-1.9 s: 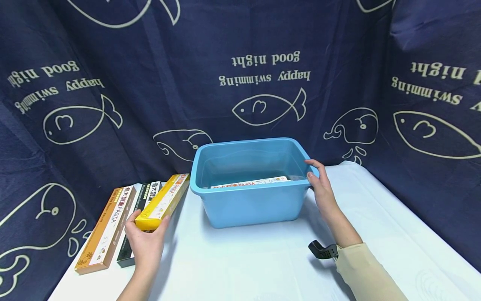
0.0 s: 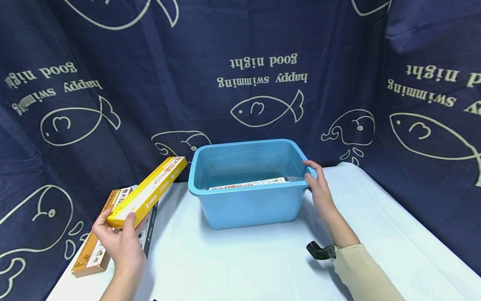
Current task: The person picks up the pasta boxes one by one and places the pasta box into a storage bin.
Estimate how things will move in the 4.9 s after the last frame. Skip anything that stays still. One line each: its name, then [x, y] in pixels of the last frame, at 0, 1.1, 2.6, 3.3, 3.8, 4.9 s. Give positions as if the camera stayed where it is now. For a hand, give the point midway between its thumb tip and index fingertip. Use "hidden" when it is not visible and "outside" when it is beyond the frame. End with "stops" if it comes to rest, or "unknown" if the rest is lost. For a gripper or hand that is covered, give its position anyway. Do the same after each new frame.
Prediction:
yellow pasta box: [150, 190] [152, 173] [188, 162] [204, 158] [214, 157] [226, 161]
left hand: [118, 211] [110, 199] [144, 174] [159, 164] [169, 159] [189, 147]

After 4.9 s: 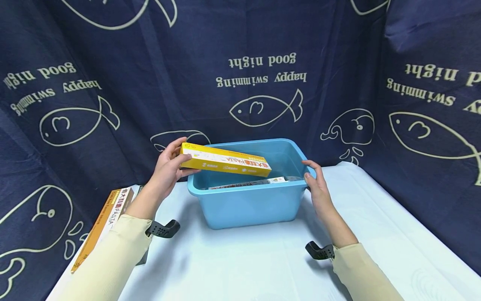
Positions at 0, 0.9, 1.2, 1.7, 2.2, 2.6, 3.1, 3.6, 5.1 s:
yellow pasta box: [225, 161] [226, 165] [229, 164] [237, 165] [244, 166] [246, 168] [245, 168] [246, 179] [246, 179]
left hand: [188, 147] [198, 145] [200, 145] [210, 150] [213, 152] [213, 156] [212, 155] [211, 155] [203, 154]

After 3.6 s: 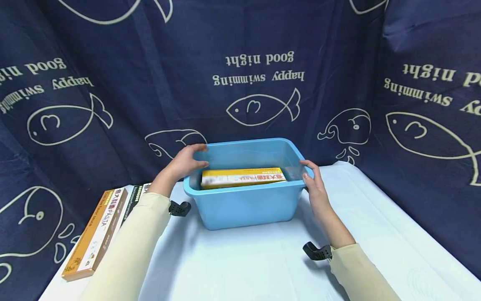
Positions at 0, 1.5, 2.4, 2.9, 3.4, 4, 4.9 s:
left hand: [207, 155] [199, 154] [190, 163] [189, 170] [178, 179] [166, 198] [143, 222]

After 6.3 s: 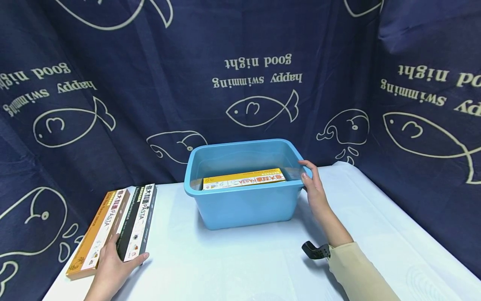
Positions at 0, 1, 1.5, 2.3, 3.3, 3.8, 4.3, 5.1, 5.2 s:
black pasta box: [136, 222] [136, 222] [135, 221] [131, 218] [126, 218] [124, 218] [123, 219] [123, 214] [122, 213]
left hand: [129, 245] [128, 250] [125, 243] [117, 240] [108, 237] [99, 238] stops

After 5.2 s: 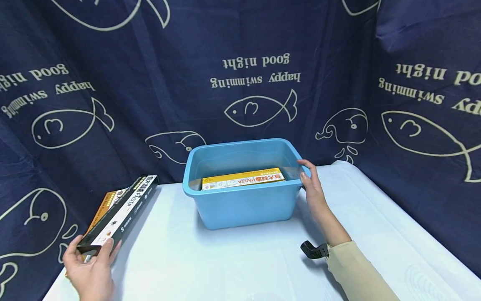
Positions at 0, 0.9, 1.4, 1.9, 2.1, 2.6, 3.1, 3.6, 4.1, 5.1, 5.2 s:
black pasta box: [120, 213] [125, 195] [132, 189] [134, 181] [140, 181] [153, 181] [164, 179] [174, 178] [181, 177] [198, 173] [200, 173]
left hand: [95, 241] [91, 228] [97, 222] [95, 215] [99, 213] [109, 209] [120, 204] [130, 199] [136, 193] [148, 180] [150, 178]

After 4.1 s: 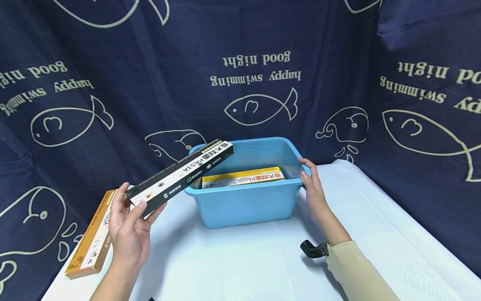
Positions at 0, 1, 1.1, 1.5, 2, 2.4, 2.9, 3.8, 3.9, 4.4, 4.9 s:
black pasta box: [181, 176] [198, 172] [200, 172] [206, 173] [211, 175] [211, 176] [210, 176] [219, 177] [220, 177] [231, 177] [236, 178]
left hand: [135, 192] [147, 178] [149, 177] [154, 173] [162, 166] [164, 164] [170, 161] [185, 167] [187, 168] [199, 172] [203, 175]

